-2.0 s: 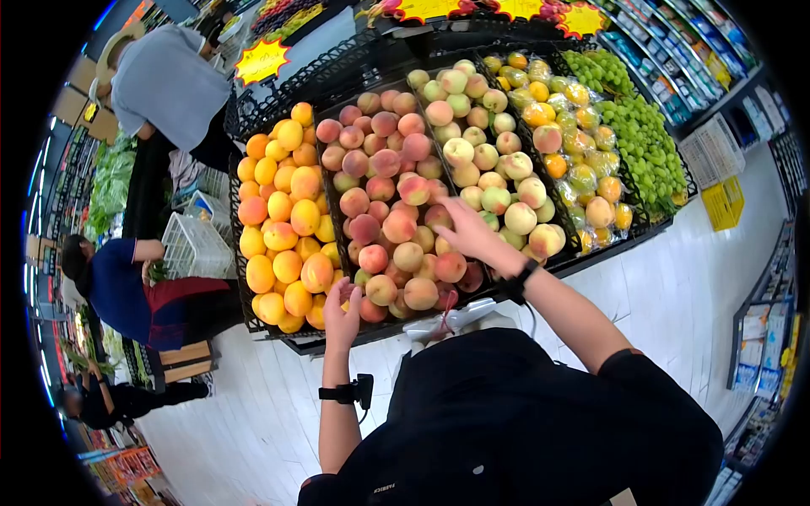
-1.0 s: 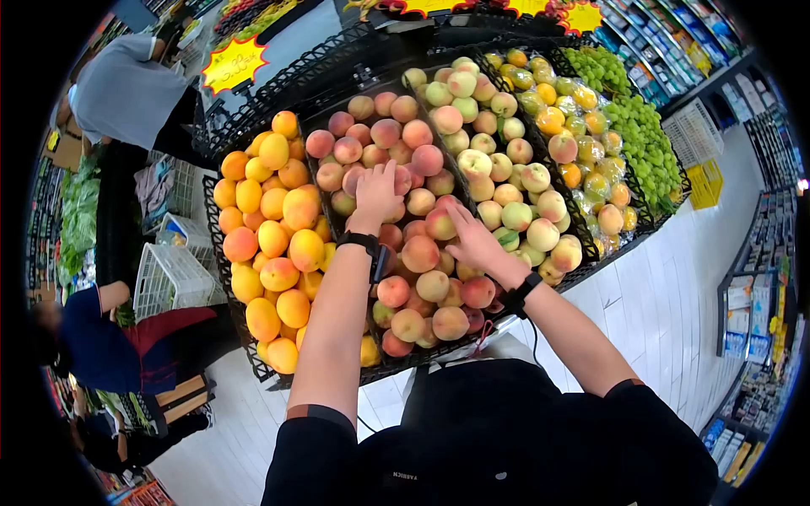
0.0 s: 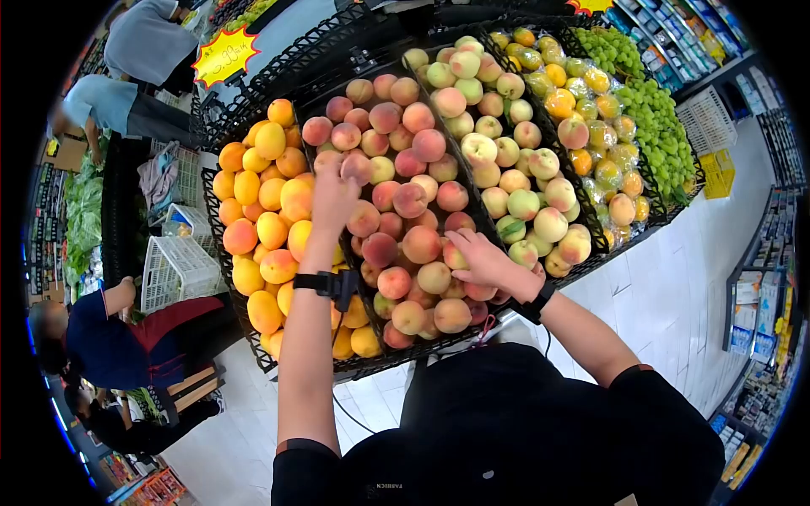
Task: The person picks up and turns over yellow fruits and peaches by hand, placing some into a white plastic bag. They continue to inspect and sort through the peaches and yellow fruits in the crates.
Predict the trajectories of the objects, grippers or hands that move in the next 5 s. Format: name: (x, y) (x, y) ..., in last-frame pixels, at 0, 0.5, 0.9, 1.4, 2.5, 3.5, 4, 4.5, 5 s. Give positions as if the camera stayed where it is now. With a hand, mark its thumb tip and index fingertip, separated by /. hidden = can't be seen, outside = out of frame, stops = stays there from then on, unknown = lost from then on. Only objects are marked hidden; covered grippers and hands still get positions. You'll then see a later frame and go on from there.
dusky pink peach: (356, 168) (360, 167) (360, 173) (361, 184) (379, 168) (392, 174) stops
left hand: (359, 181)/(348, 155) (367, 184)/(357, 155) (366, 189)/(353, 157) (350, 175)/(341, 155) (385, 172)/(367, 147) (343, 305)/(325, 290) (375, 373)/(355, 357) (402, 405)/(377, 391) (427, 440)/(409, 426)
right hand: (455, 276)/(447, 235) (430, 204)/(431, 165) (420, 151)/(414, 139) (399, 180)/(397, 147) (402, 161)/(416, 147) (505, 196)/(507, 206) unknown

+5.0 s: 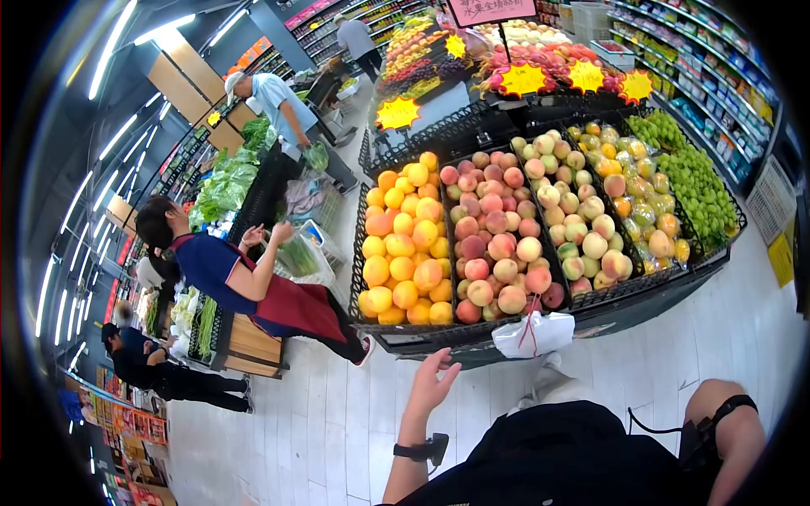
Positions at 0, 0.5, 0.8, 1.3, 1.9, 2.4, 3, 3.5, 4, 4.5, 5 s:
left hand: (459, 368)/(449, 349) (466, 377)/(455, 357) (460, 383)/(451, 364) (450, 392)/(436, 375) (456, 394)/(442, 376) (458, 392)/(447, 375) (463, 395)/(450, 376) (465, 391)/(454, 373) (466, 390)/(456, 371) (489, 380)/(477, 361) (543, 356)/(529, 338)

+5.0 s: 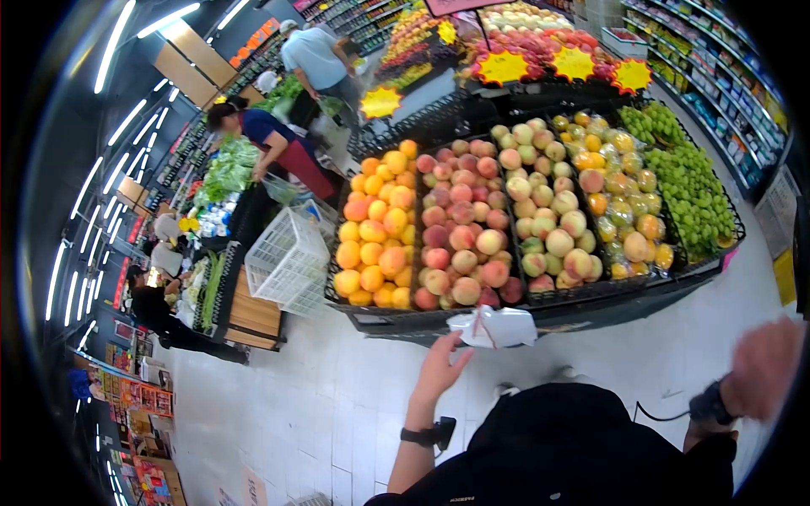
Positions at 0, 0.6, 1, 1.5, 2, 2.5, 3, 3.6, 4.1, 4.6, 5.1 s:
large blushed yellow peach: (578, 263) (578, 263) (578, 263) (578, 263) (578, 263) (575, 263) (598, 249) (606, 233) (568, 248) (552, 248) (554, 247)
pale yellow peach: hidden hidden hidden (560, 240) (560, 240) (560, 240) (562, 240) (588, 262) hidden hidden hidden
left hand: (472, 353)/(462, 333) (504, 342)/(496, 324) (504, 289)/(502, 280) (531, 253)/(528, 241) (541, 244)/(534, 227) (525, 230)/(524, 231) (564, 254)/(561, 223) (591, 276)/(591, 241) (511, 301)/(494, 290) (480, 346)/(462, 346) (489, 360)/(469, 362)
right hand: (764, 389)/(766, 374) (654, 270)/(664, 282) (653, 252)/(660, 258) (665, 259)/(670, 264) (610, 261)/(607, 242) (573, 276)/(574, 244) (595, 253)/(600, 226) (601, 235)/(607, 213) (567, 255)/(560, 230) (548, 262)/(541, 246) (547, 258)/(539, 244)

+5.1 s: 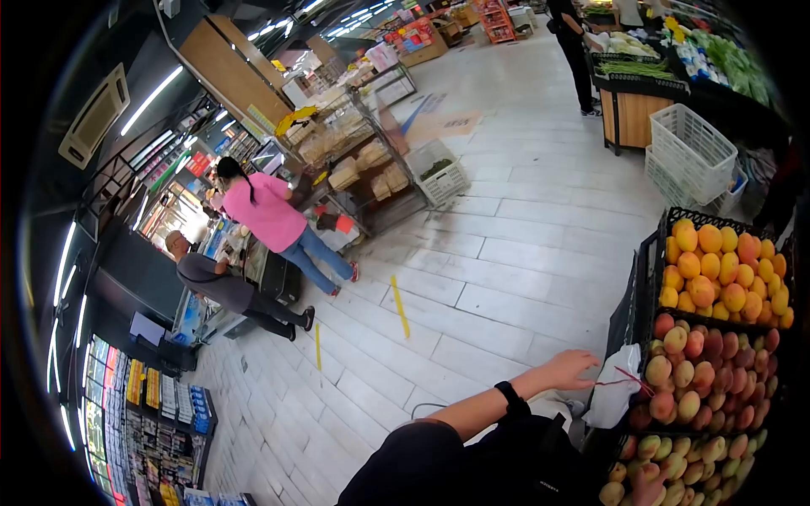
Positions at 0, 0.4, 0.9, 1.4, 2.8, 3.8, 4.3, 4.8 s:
large blushed yellow peach: (649, 473) (650, 471) hidden hidden hidden hidden (642, 481) outside
left hand: (591, 385)/(597, 365) (569, 385)/(573, 364) (537, 354)/(540, 336) (468, 317)/(468, 302) (448, 312)/(451, 311) (472, 322)/(474, 315) (591, 370)/(601, 361) (650, 438)/(670, 430)
right hand: (645, 464)/(661, 460) (647, 463)/(663, 456) (656, 414)/(673, 405) (637, 367)/(655, 357) (625, 357)/(641, 344) (635, 392)/(650, 379) (636, 476)/(657, 481) outside

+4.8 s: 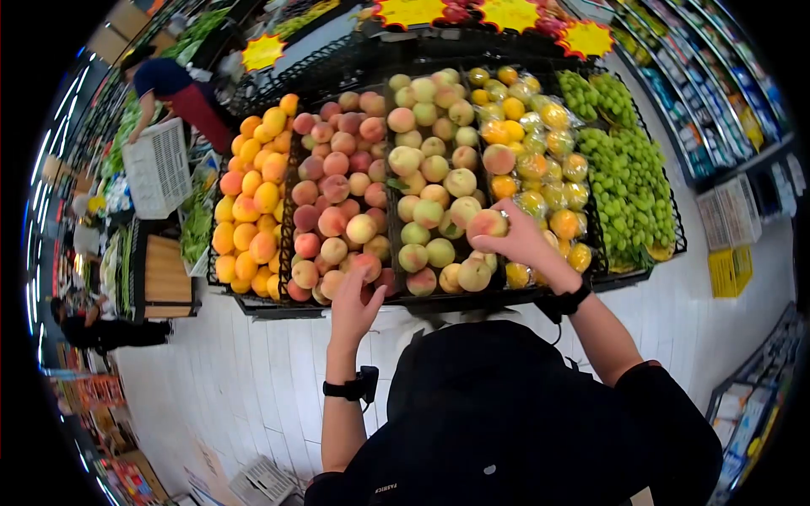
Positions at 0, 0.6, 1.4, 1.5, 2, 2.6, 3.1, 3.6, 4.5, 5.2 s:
large blushed yellow peach: (487, 228) (503, 250) (436, 269) (435, 270) (452, 257) (446, 261) (475, 250) (456, 257) (442, 269) (440, 273)
green peach with red blush: (413, 257) (416, 255) (383, 253) (396, 251) (415, 256) (417, 256) (422, 252) (414, 254) hidden hidden
left hand: (385, 289)/(370, 267) (418, 269)/(410, 249) (393, 269)/(369, 235) (404, 267)/(386, 229) (416, 274)/(410, 234) (406, 273)/(421, 245) (425, 268)/(424, 231) (417, 268)/(419, 231) (441, 287)/(440, 250) (432, 289)/(441, 256)
right hand: (476, 241)/(493, 214) (489, 267)/(509, 238) (443, 288)/(437, 254) (438, 288)/(432, 253) (451, 276)/(450, 239) (444, 282)/(447, 245) (468, 267)/(479, 234) (452, 277)/(457, 239) (473, 254)/(482, 234) (467, 291)/(475, 263)

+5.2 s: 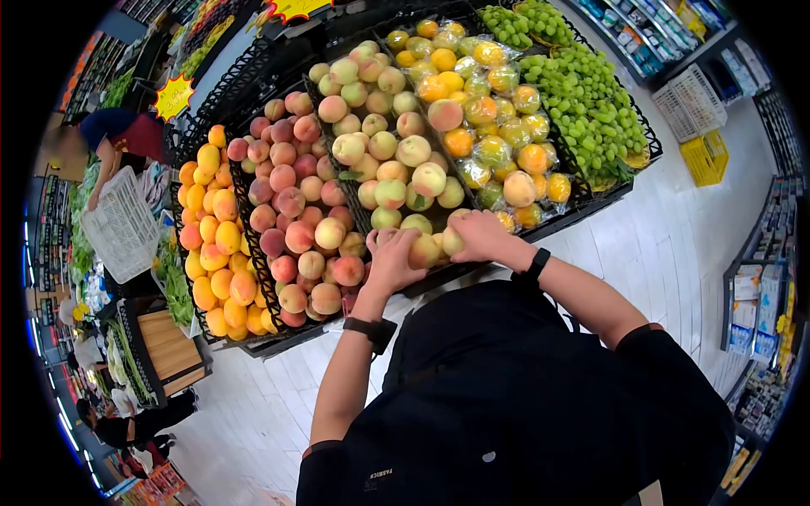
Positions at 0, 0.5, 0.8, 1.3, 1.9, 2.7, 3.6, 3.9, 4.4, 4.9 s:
pale yellow peach: (456, 239) (449, 214) (439, 215) (441, 217) hidden hidden hidden hidden hidden hidden
cream yellow peach: (414, 151) (414, 151) (414, 151) (414, 151) (414, 151) (414, 151) (407, 150) (394, 137) (397, 129) (420, 139)
left hand: (421, 269)/(418, 234) (435, 252)/(416, 211) (457, 235)/(430, 198) (455, 235)/(424, 203) (403, 206)/(369, 187) (401, 206)/(378, 180) (385, 200)/(364, 179) (388, 185)/(361, 163) (408, 142)/(387, 115) (428, 151)/(417, 124)
right hand: (457, 259)/(455, 229) (448, 224)/(449, 201) (446, 221)/(441, 200) (471, 187)/(469, 175) (424, 195)/(434, 168) (422, 193)/(434, 166) (407, 168)/(417, 143) (385, 148)/(405, 139) (418, 112)/(421, 140) (440, 124)/(439, 95)

